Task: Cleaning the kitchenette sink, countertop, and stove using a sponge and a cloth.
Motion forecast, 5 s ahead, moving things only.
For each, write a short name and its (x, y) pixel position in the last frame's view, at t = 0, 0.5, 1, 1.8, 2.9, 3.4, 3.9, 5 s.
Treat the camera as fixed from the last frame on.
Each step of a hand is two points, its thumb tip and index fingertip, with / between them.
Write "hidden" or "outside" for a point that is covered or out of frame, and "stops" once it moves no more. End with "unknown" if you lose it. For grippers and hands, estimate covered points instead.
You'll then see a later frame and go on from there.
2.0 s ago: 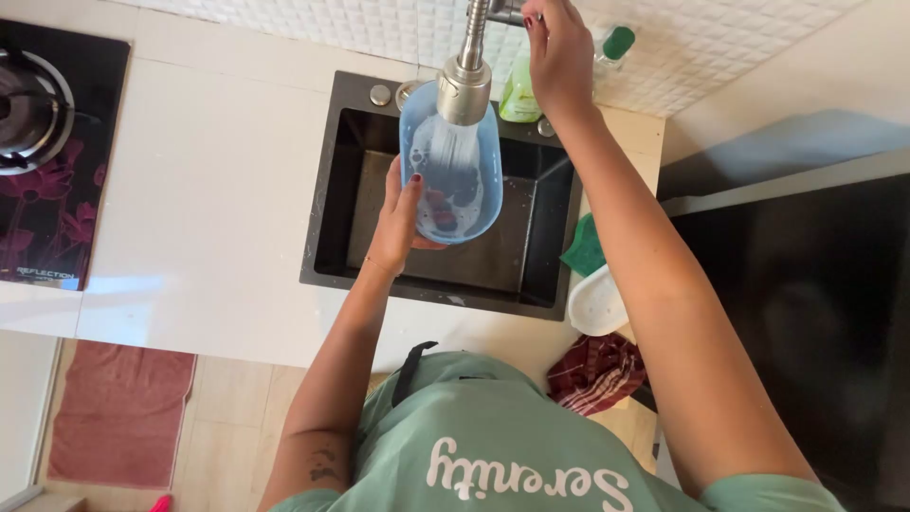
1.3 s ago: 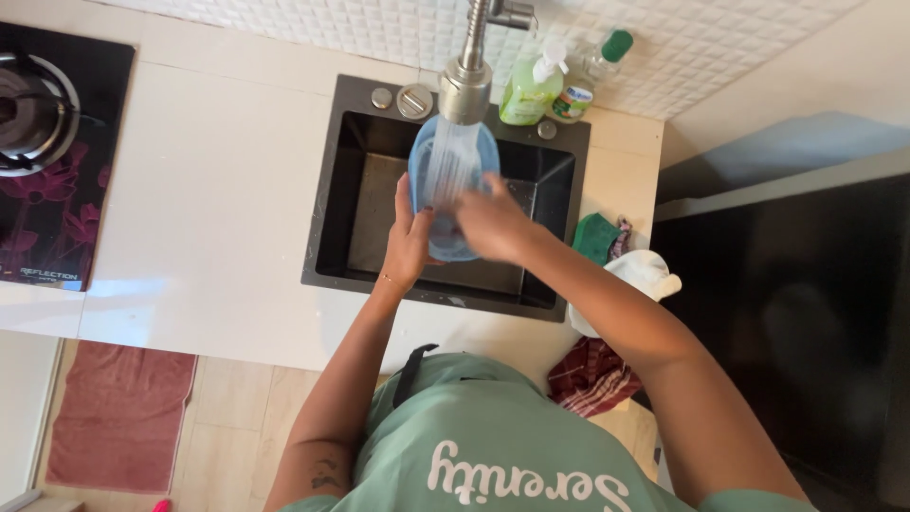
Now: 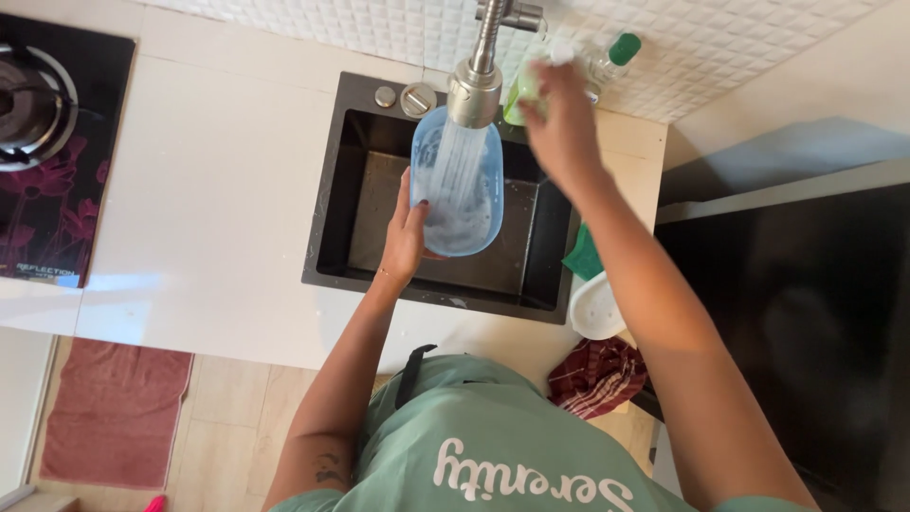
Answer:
blue plastic container: (458, 182) (488, 185) (603, 172) (636, 133) (642, 151) stops
white tray lid with soap pump: (599, 306) (599, 306) (599, 306) (610, 275) (652, 117) (653, 120) (652, 117) (683, 119)
green sponge: (583, 253) (583, 253) (583, 253) (583, 253) (583, 253) (583, 253) (583, 253) (592, 217)
metal faucet lever: (523, 16) (552, 16) outside stops
left hand: (423, 207)/(407, 168) (442, 211)/(432, 170) (547, 191)/(543, 160) (590, 151)/(574, 139) (618, 144)/(603, 119) (620, 133)/(611, 99) (616, 133)/(604, 98) (636, 158)/(646, 106)
right hand: (521, 105)/(530, 70) outside/(564, 16) (730, 266)/(733, 262) (623, 285)/(631, 286) (669, 124)/(686, 104) (671, 123)/(688, 103) (670, 112)/(684, 97) (611, 226)/(637, 203)

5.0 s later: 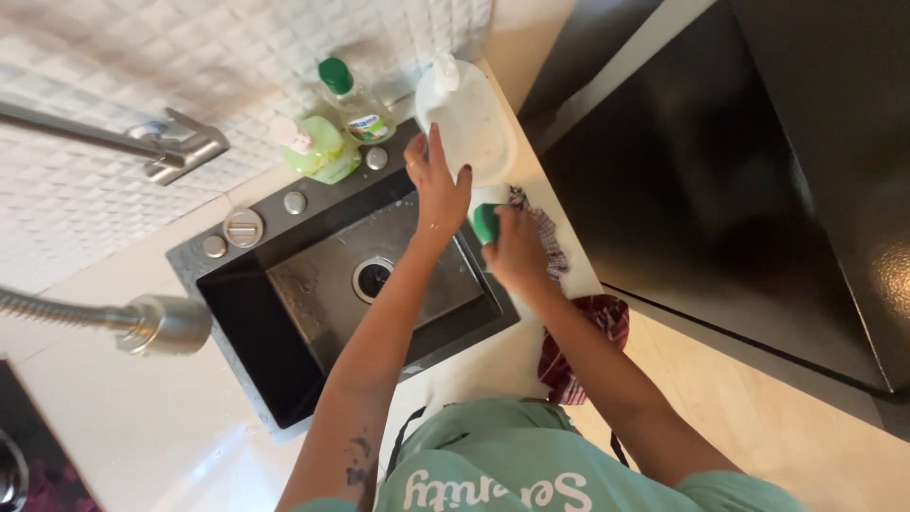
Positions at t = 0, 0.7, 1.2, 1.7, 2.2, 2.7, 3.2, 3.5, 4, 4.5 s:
white tray lid with soap pump: (469, 121) (471, 127) (467, 133) (463, 132) (467, 134) (467, 122) (460, 122) (464, 115) (459, 85) (425, 124)
green sponge: (486, 223) (483, 143) (476, 148) (475, 136) (477, 140) (479, 132) (463, 119) (452, 129) (451, 109) (442, 127)
left hand: (466, 170)/(433, 124) (445, 111)/(464, 72) (454, 95)/(458, 87) (457, 98)/(463, 77) (455, 91)/(460, 76) (453, 91)/(457, 79) (447, 85)/(458, 76) (450, 78)/(457, 69) (440, 84)/(436, 42) (296, 362)/(289, 348)
right hand: (489, 247)/(497, 211) (494, 131)/(484, 127) (483, 136)/(479, 126) (473, 142)/(479, 115) (483, 132)/(489, 115) (483, 127)/(484, 111) (461, 139)/(472, 99) (463, 142)/(459, 113) (464, 131)/(448, 85) (467, 241)/(460, 238)

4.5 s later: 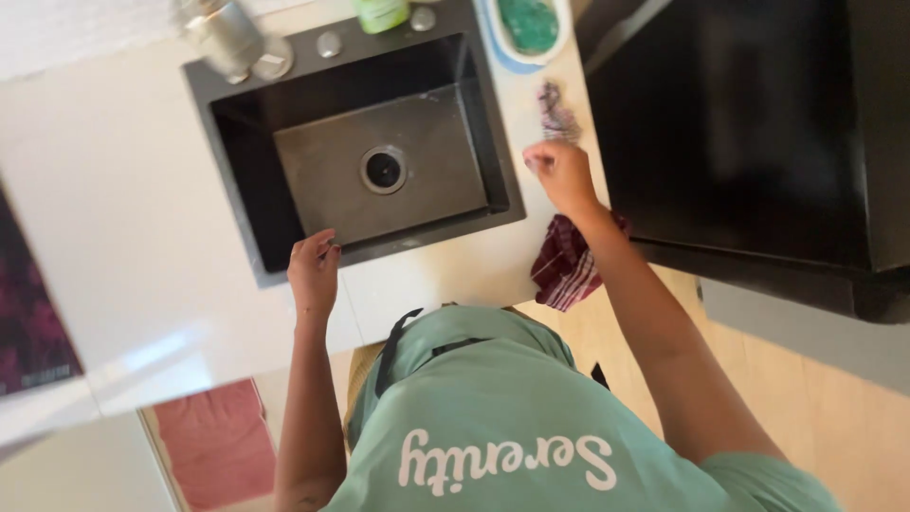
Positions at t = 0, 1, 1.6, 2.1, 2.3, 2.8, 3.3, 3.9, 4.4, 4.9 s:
green sponge: (528, 23) (528, 23) (475, 50) (194, 166) (191, 151) (214, 170) (373, 145) (358, 186) (372, 201) (305, 139)
left hand: (336, 248)/(331, 232) (151, 359)/(149, 343) (236, 285)/(234, 269) (221, 222)/(183, 181) (219, 215)/(192, 180) (211, 205)/(182, 176) (209, 203)/(178, 175) (212, 200)/(182, 171) stops
right hand: (531, 160)/(526, 155) (442, 158)/(439, 156) (488, 67)/(486, 27) (223, 174)/(211, 152) (219, 171)/(205, 154) (224, 178)/(222, 166) (348, 171)/(351, 165) (374, 200)/(361, 190) (374, 223)/(361, 220) (318, 139)/(334, 132)

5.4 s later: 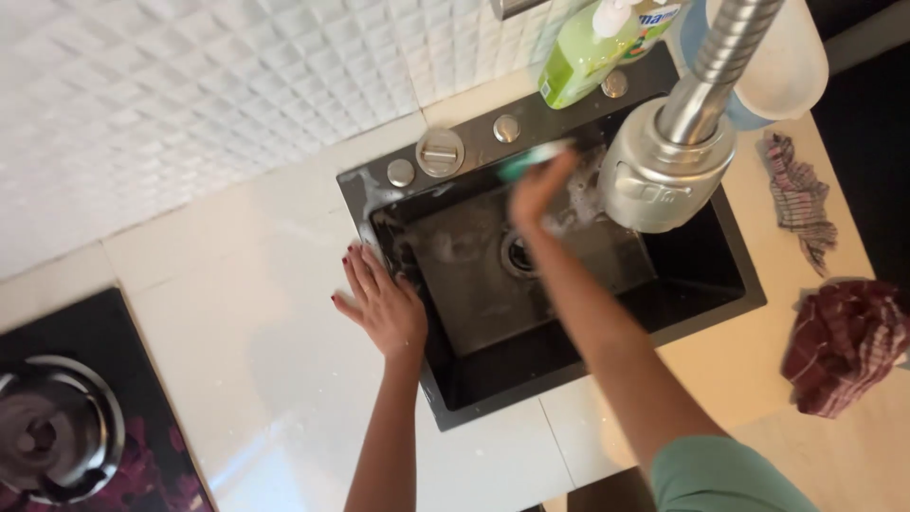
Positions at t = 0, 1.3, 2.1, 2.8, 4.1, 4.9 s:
green sponge: (532, 162) hidden (457, 224) (383, 215) (394, 246) (453, 323)
left hand: (399, 277)/(363, 247) (401, 267)/(365, 237) (389, 265)/(352, 235) (387, 257)/(352, 232) (373, 266)/(361, 234) (420, 320)/(394, 284)
right hand: (535, 164)/(565, 143) (581, 190)/(593, 170) (466, 235)/(465, 215) (395, 235)/(387, 220) (402, 256)/(392, 239) (460, 315)/(450, 315)

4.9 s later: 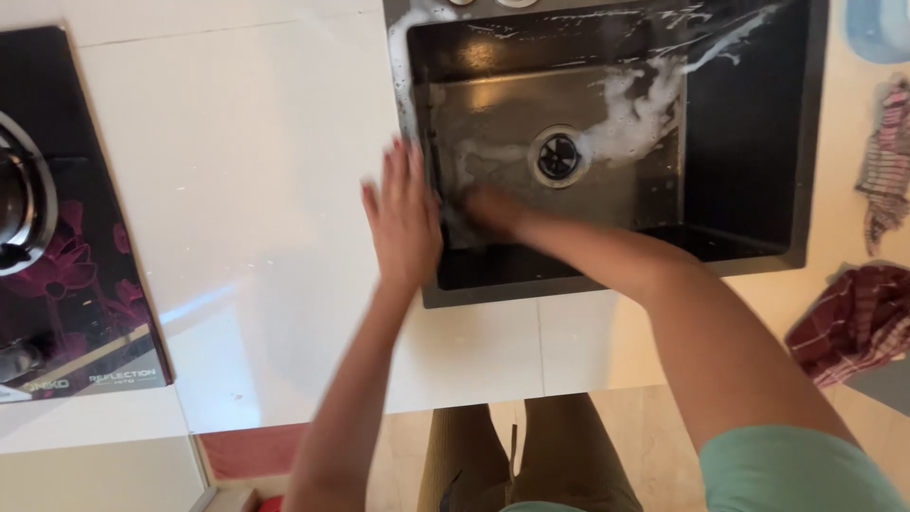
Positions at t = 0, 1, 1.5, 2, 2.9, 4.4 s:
green sponge: (458, 213) (458, 240) (496, 149) (523, 84) (521, 116) (736, 39)
left hand: (429, 197)/(411, 144) (457, 257)/(434, 214) (458, 258)/(429, 215) (449, 257)/(421, 215) (455, 260)/(422, 217) (450, 252)/(418, 209)
right hand: (468, 207)/(457, 203) (478, 256)/(459, 240) (509, 195)/(497, 188) (548, 84)/(546, 84) (545, 124)/(540, 113) (749, 80)/(750, 70)

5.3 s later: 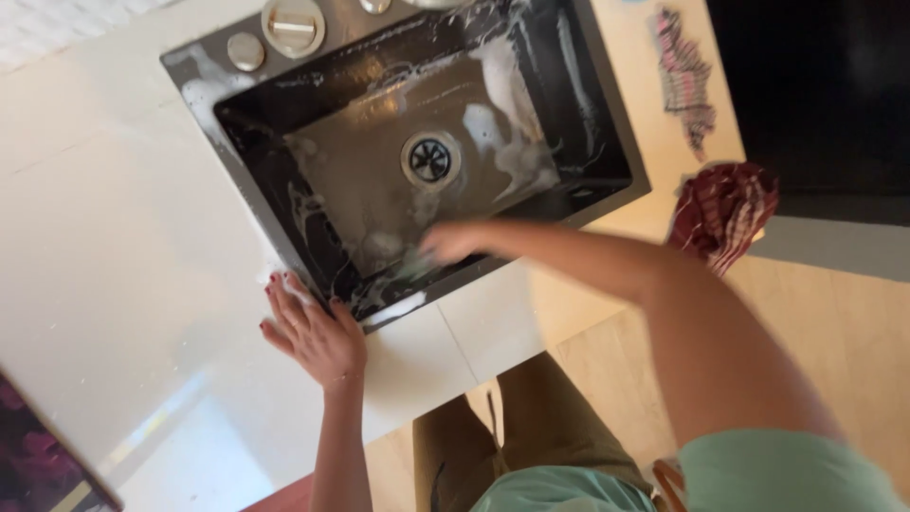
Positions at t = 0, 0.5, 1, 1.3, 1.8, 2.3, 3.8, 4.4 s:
green sponge: (415, 265) (400, 207) (486, 36) (491, 43) (447, 62) (363, 137) (225, 171) (356, 324)
left hand: (335, 304)/(287, 275) (330, 304)/(280, 277) (327, 316)/(278, 289) (325, 316)/(277, 288) (331, 313)/(284, 283) (331, 308)/(285, 278) (335, 313)/(293, 282) (308, 318)/(288, 291)
right hand: (441, 259)/(430, 258) (420, 200)/(414, 201) (491, 34)/(509, 24) (492, 43)/(519, 27) (429, 71)/(448, 56) (374, 128)/(351, 109) (258, 193)/(229, 168) (389, 325)/(374, 322)

